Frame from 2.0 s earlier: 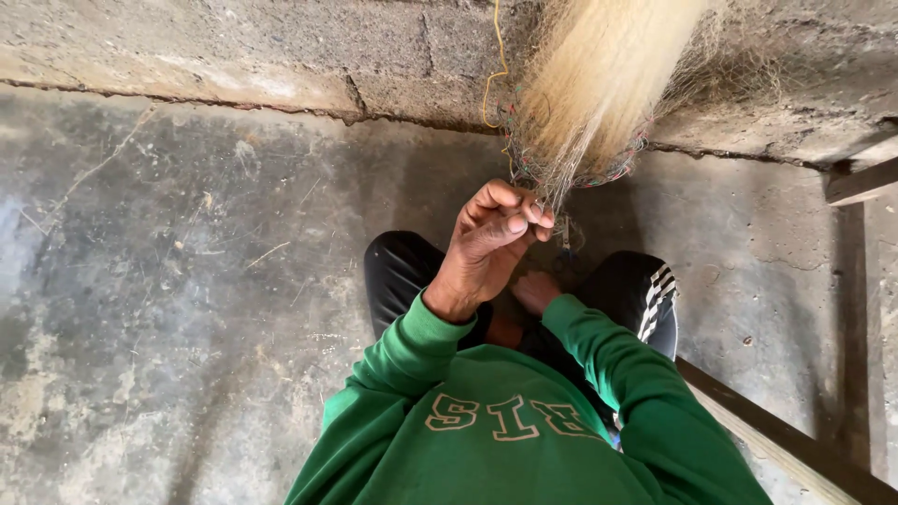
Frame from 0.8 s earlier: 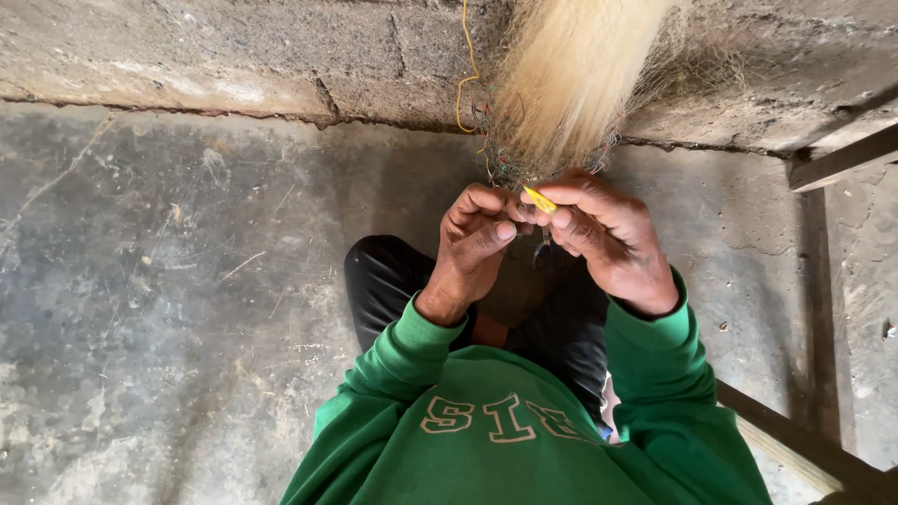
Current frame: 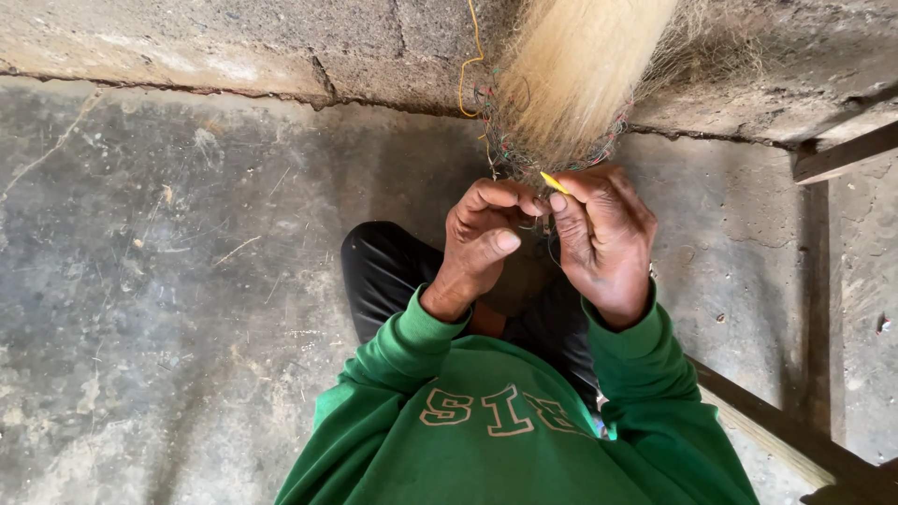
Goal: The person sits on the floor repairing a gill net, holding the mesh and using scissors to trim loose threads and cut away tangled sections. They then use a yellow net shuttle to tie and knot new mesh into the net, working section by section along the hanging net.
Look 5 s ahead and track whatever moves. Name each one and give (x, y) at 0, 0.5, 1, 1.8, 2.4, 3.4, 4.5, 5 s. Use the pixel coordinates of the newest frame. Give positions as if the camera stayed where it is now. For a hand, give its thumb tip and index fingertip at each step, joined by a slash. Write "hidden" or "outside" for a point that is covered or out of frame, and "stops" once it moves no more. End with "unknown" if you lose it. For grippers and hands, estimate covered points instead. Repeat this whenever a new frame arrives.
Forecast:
yellow net shuttle: (556, 184) (558, 181) (659, 169) (581, 217) (621, 231) (584, 221) (622, 234) (556, 215)
left hand: (515, 238)/(514, 204) (525, 212)/(508, 208) (511, 202)/(503, 206) (530, 213)/(502, 215) (531, 227)/(513, 215) (531, 213)/(511, 199) (522, 214)/(494, 186) (518, 212)/(498, 188)
right hand: (563, 193)/(555, 180) (561, 188)/(554, 174) (729, 169)/(643, 137) (551, 216)/(550, 212) (575, 229)/(574, 237) (544, 216)/(548, 228) (583, 230)/(584, 238) (561, 217)/(557, 209)

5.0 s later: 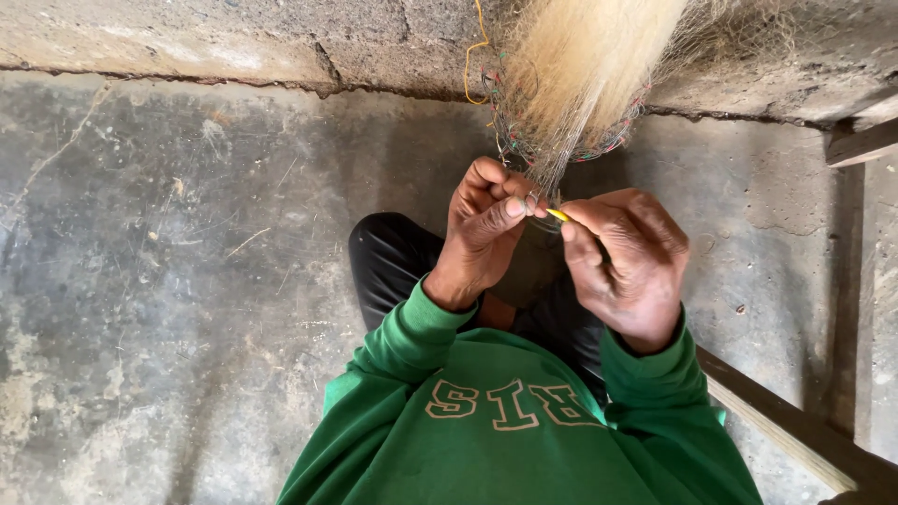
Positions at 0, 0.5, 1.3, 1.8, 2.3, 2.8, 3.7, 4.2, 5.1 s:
yellow net shuttle: (560, 215) (546, 210) (642, 225) (548, 226) (581, 342) (537, 403) (552, 222) (528, 218) (536, 220)
left hand: (522, 208)/(502, 182) (527, 214)/(495, 188) (526, 199)/(497, 174) (523, 201)/(491, 178) (521, 199)/(497, 174) (519, 201)/(495, 180) (523, 223)/(491, 200) (534, 233)/(505, 211) (509, 207)/(478, 184)
right hand: (565, 216)/(561, 208) (560, 209)/(560, 214) (646, 225)/(636, 199) (566, 211)/(560, 213) (582, 352)/(558, 372) (543, 401)/(509, 402) (558, 227)/(564, 228) (527, 241)/(537, 206) (558, 216)/(556, 218)

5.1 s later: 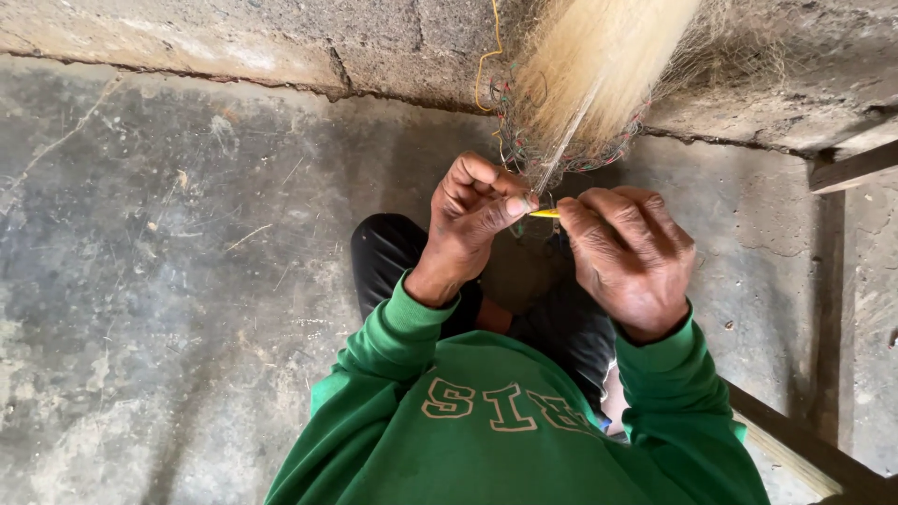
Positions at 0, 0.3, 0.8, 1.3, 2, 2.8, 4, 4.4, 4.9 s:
yellow net shuttle: (547, 213) (528, 295) (478, 461) (435, 416) (557, 256) (536, 212) (631, 186) (748, 255) (834, 320)
cream-colored gill net: (592, 84) (599, 77) (598, 80) (609, 73) (599, 65) (586, 72) (600, 74) (600, 81) (603, 87)
left hand: (519, 205)/(490, 181) (528, 204)/(501, 182) (514, 206)/(499, 187) (527, 231)/(516, 208) (482, 218)/(491, 212) (508, 223)/(506, 220) (557, 199)/(540, 184) (557, 205)/(540, 193) (558, 208)/(553, 202)
right hand: (568, 210)/(565, 213) (529, 284)/(526, 275) (485, 449)/(460, 447) (441, 410)/(417, 409) (559, 266)/(557, 255) (545, 207)/(541, 205) (638, 198)/(629, 165) (778, 276)/(741, 240) outside

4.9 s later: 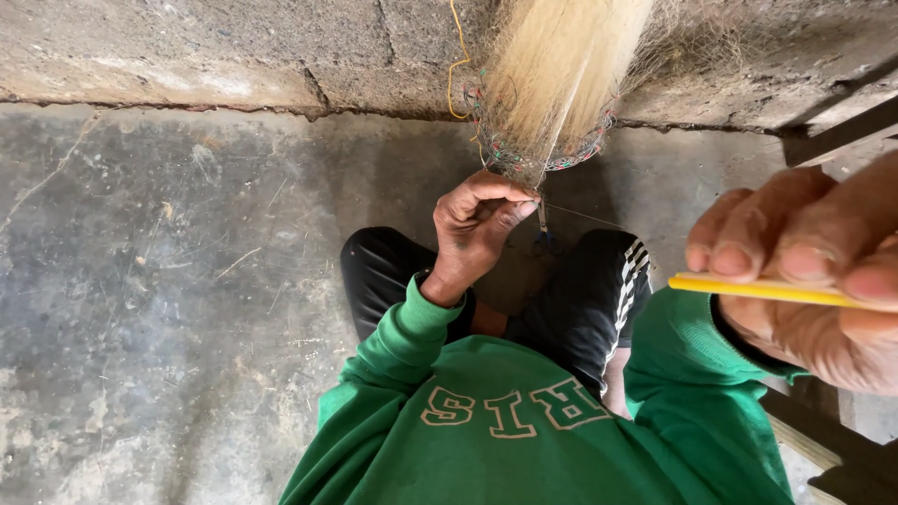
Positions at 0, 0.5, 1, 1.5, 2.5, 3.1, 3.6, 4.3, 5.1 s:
yellow net shuttle: (786, 293) (704, 408) (490, 462) (453, 406) (395, 350) (484, 311) (493, 206) (518, 226) (497, 262)
cream-colored gill net: (561, 84) (583, 65) (580, 47) (532, 74) (518, 59) (676, 24) (646, 28) (639, 26) (650, 21)
left hand: (531, 206)/(525, 201) (569, 183)/(579, 194) (529, 147)/(556, 146) (406, 116)/(398, 74) (384, 149)/(333, 51) (419, 138)/(381, 44) (433, 155)/(391, 67) (426, 153)/(369, 76) (427, 149)/(385, 74)
right hand: (881, 316)/(861, 288) (694, 411)/(675, 408) (501, 469)/(484, 461) (451, 414)/(450, 400) (396, 354)/(396, 346) (491, 314)/(481, 310) (505, 204)/(492, 199) (480, 212)/(472, 197) (462, 242)/(448, 236)

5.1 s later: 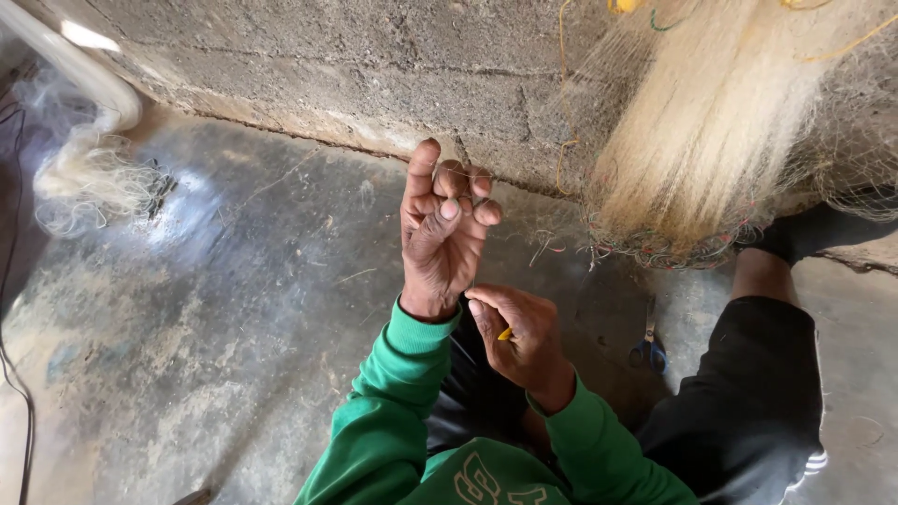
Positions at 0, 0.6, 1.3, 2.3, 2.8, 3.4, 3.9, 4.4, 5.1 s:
yellow net shuttle: (505, 334) (509, 329) (526, 284) (436, 444) (306, 451) (507, 228) (483, 237) (542, 264) (291, 412)
cream-colored gill net: (699, 133) (694, 136) (677, 136) (673, 141) (691, 146) (671, 118) (643, 125) (597, 132) (617, 139)
left hand: (454, 210)/(433, 145) (448, 216)/(426, 149) (452, 222)/(425, 158) (469, 232)/(418, 170) (474, 248)/(412, 164) (473, 253)/(422, 211) (488, 266)/(444, 218) (471, 260)/(401, 181) (488, 269)/(461, 197)
right hand: (475, 303)/(466, 293) (481, 302)/(470, 292) (496, 242)/(502, 218) (384, 469)/(425, 388) (323, 450)/(308, 415) (518, 224)/(526, 234) (495, 234)/(506, 246) (530, 266)/(543, 261) (306, 408)/(319, 403)

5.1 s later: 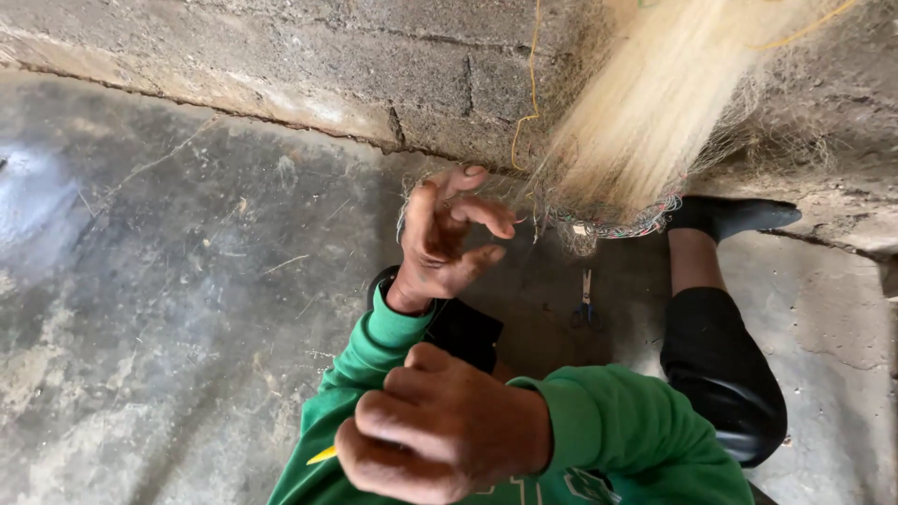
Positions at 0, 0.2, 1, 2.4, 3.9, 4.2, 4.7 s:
yellow net shuttle: (324, 454) (373, 435) (493, 224) (579, 259) (374, 395) (378, 385) (435, 376)
cream-colored gill net: (648, 112) (640, 114) (639, 96) (636, 118) (647, 136) (642, 144) (651, 146)
left hand: (499, 254)/(470, 175) (480, 234)/(434, 178) (495, 252)/(425, 173) (456, 237)/(448, 174) (443, 212)/(473, 179) (442, 197)/(477, 174) (455, 216)/(467, 178)
right hand: (345, 446)/(354, 436) (396, 449)/(386, 420) (492, 237)/(493, 193) (586, 264)/(582, 251) (380, 378)/(382, 380) (374, 373)/(381, 377) (424, 373)/(423, 371)

